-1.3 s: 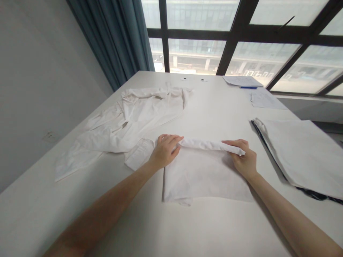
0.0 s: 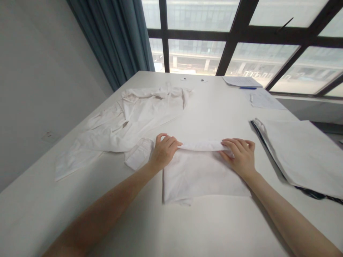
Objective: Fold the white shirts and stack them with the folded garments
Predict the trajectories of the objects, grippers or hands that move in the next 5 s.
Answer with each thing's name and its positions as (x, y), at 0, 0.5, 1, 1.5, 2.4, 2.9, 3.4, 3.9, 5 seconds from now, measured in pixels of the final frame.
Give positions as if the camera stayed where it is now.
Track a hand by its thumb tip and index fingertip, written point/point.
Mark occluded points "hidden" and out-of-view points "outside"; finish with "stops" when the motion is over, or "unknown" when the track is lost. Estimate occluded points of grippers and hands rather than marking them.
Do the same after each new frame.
folded white shirt: (205, 170) (205, 170) (203, 172) (201, 176) (202, 178) (202, 178) (202, 178) (203, 175) (213, 173)
left hand: (178, 144)/(181, 146) (178, 146)/(183, 143) (186, 153)/(189, 151) (193, 162)/(193, 157) (193, 159)/(189, 155) (193, 160)/(189, 156) (193, 159)/(190, 156) (188, 152)/(185, 151) (176, 140)/(178, 141)
right hand: (219, 150)/(221, 142) (220, 152)/(218, 146) (216, 152)/(213, 146) (206, 159)/(202, 153) (209, 156)/(205, 154) (208, 158)/(204, 155) (208, 157)/(204, 154) (214, 151)/(212, 149) (230, 139)/(228, 138)

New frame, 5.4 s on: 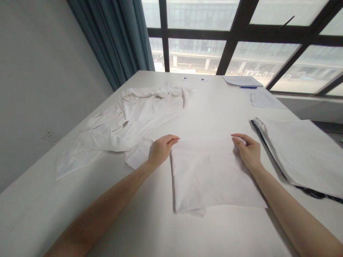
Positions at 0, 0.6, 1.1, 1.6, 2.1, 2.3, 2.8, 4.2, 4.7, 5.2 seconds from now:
folded white shirt: (214, 173) (207, 173) (207, 173) (207, 173) (207, 173) (206, 174) (206, 175) (205, 181) (206, 178) (206, 176)
left hand: (177, 139)/(179, 140) (172, 137)/(176, 137) (172, 137)/(175, 137) (172, 137)/(174, 136) (177, 141)/(180, 137) (179, 144)/(183, 141) (180, 146)/(182, 142) (193, 156)/(187, 154) (189, 150)/(182, 150) (183, 144)/(180, 146)
right hand: (233, 138)/(231, 137) (233, 139)/(230, 139) (236, 138)/(233, 137) (239, 137)/(237, 137) (235, 140)/(230, 136) (223, 146)/(218, 137) (222, 149)/(219, 145) (215, 154)/(211, 152) (220, 147)/(223, 148) (224, 145)/(223, 145)

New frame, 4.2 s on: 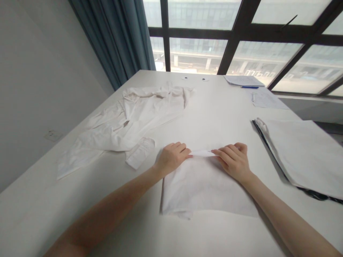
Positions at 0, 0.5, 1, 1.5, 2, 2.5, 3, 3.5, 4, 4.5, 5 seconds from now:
folded white shirt: (205, 181) (206, 179) (206, 177) (207, 176) (207, 175) (207, 175) (206, 177) (206, 177) (206, 177) (199, 176) (199, 184)
left hand: (194, 157)/(187, 154) (189, 150)/(183, 150) (184, 144)/(180, 146) (176, 138)/(179, 140) (172, 137)/(176, 136) (171, 138)/(177, 136) (191, 164)/(195, 149) (193, 172)/(198, 158) (184, 217)/(199, 204) (166, 154)/(169, 150) (180, 150)/(181, 142)
right hand: (215, 154)/(212, 153) (221, 148)/(224, 148) (225, 146)/(223, 146) (230, 142)/(228, 143) (232, 140)/(231, 139) (238, 141)/(233, 138) (215, 153)/(212, 140) (217, 159)/(210, 146) (224, 204)/(213, 188) (221, 151)/(216, 145) (194, 142)/(192, 140)

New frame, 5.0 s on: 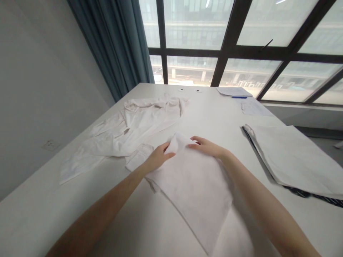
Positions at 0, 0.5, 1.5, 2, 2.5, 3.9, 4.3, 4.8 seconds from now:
folded white shirt: (193, 184) (212, 194) (269, 163) (295, 148) (290, 149) stops
white long-sleeved button-up shirt: (132, 130) (132, 130) (132, 130) (132, 130) (132, 130) (132, 126) (148, 140) (149, 141)
left hand: (175, 154)/(176, 147) (187, 154)/(189, 150) (185, 151)/(189, 152) (185, 152)/(189, 153) (186, 152)/(189, 154) (151, 125)/(152, 128) (190, 157)/(193, 156) (139, 131)/(135, 126)
right hand: (187, 145)/(186, 145) (215, 159)/(212, 156) unknown

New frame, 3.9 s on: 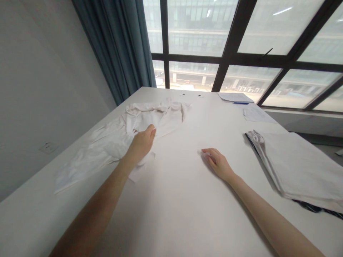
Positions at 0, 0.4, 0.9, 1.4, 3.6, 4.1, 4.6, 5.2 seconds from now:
white long-sleeved button-up shirt: (134, 133) (150, 148) (151, 147) (153, 146) (178, 147) (179, 149) (178, 148) (183, 150)
left hand: (154, 131)/(155, 134) (194, 167)/(197, 165) (140, 136)/(136, 131) (144, 130)/(140, 123) (118, 131)/(117, 124) (167, 143)/(166, 137) (147, 128)/(149, 131) (144, 132)/(142, 134)
right hand: (207, 156)/(202, 153) (207, 156)/(201, 148) (198, 165)/(196, 148) (199, 162)/(196, 162) unknown

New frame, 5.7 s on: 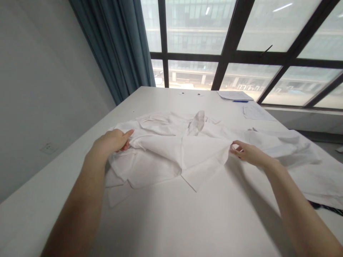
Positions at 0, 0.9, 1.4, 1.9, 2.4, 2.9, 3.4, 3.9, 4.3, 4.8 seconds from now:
white long-sleeved button-up shirt: (181, 150) (182, 148) (181, 149) (185, 157) (185, 163) (184, 182) (183, 174) (183, 168) (183, 169) (183, 163)
left hand: (136, 132)/(128, 147) (148, 131)/(148, 131) (135, 125)/(135, 120) (134, 128)/(134, 123) (134, 150)/(134, 145) unknown
right hand: (230, 150)/(229, 148) (221, 149)/(221, 139) (240, 134)/(240, 126) (252, 143)/(248, 137) (249, 162)/(248, 147) (251, 157)/(245, 151) (220, 128)/(221, 125) (226, 121)/(225, 118) (214, 124)/(213, 119) (221, 113)/(220, 114)

